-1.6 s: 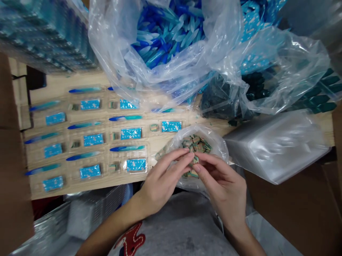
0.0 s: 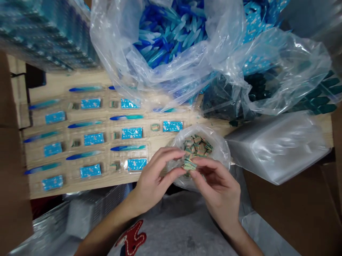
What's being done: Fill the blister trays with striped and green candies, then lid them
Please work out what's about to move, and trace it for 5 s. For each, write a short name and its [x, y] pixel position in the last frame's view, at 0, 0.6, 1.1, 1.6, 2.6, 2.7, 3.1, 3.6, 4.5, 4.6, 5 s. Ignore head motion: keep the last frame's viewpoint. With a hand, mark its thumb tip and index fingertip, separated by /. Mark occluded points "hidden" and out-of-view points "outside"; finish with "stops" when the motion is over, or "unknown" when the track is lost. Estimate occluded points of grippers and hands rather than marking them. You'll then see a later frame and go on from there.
stack of green striped candies: [189, 164] [151, 154] [72, 172] [75, 174] stops
stack of green striped candies: hidden hidden hidden hidden [206, 161] [206, 160] [204, 163] [202, 162] [173, 148] [173, 149] [184, 159]
left hand: [185, 170]/[191, 155] [138, 158]/[140, 155] [68, 169]/[69, 174] [63, 174]/[68, 175] [200, 168]/[199, 160] [197, 168]/[197, 166] [190, 157]/[188, 156] [194, 163]/[196, 163] [171, 148]/[167, 143] [173, 150]/[168, 146] [181, 158]/[179, 154]

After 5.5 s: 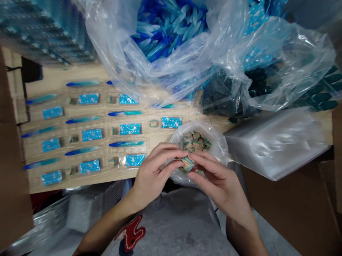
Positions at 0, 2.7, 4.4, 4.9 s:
stack of green striped candies: [188, 163] [34, 181] stops
left hand: [184, 160]/[191, 154] [32, 176]/[27, 179] [73, 162]/[79, 153] [69, 150]/[71, 135]

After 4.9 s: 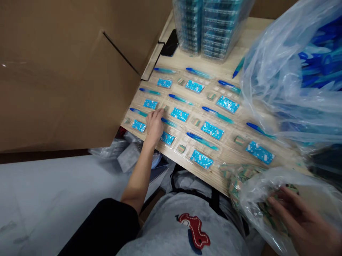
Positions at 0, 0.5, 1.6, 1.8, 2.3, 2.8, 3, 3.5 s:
left hand: [159, 118]/[165, 108] [159, 116]/[165, 109] [340, 251]/outside [335, 243]/outside [313, 226]/[331, 230] [283, 197]/[283, 190] [281, 193]/[280, 186] [338, 243]/[333, 238]

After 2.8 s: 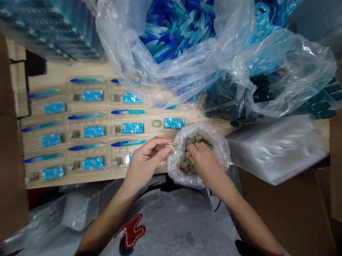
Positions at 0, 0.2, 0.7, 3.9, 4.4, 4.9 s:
stack of green striped candies: [172, 145] [170, 145] [193, 158] hidden [32, 146] [32, 146]
left hand: [172, 148]/[172, 143] [169, 146]/[170, 141] [189, 158]/[187, 157] [19, 137]/[22, 136] [134, 133]/[141, 128] [163, 144]/[172, 140]
right hand: [194, 155]/[186, 155] [195, 154]/[188, 160] [196, 165]/[202, 164] [188, 153]/[183, 145] [194, 147]/[185, 141] [193, 149]/[185, 146]

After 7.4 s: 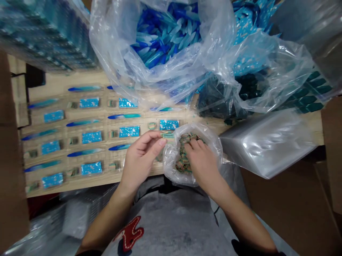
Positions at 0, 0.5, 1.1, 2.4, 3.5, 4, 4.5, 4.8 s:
stack of green striped candies: [167, 136] [162, 144] [175, 152] [163, 161] outside hidden hidden hidden
left hand: [167, 139]/[164, 138] [171, 146]/[167, 145] [177, 152]/[178, 151] [179, 163]/[183, 157] [3, 106]/[7, 110] unknown
right hand: [192, 149]/[184, 150] [190, 152]/[185, 158] [192, 149]/[187, 150] [185, 163]/[181, 151] unknown

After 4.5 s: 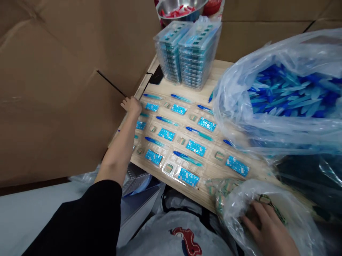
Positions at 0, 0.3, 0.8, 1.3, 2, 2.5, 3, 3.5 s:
left hand: [140, 100]/[137, 100] [159, 112]/[161, 115] [327, 251]/[337, 247] outside unknown

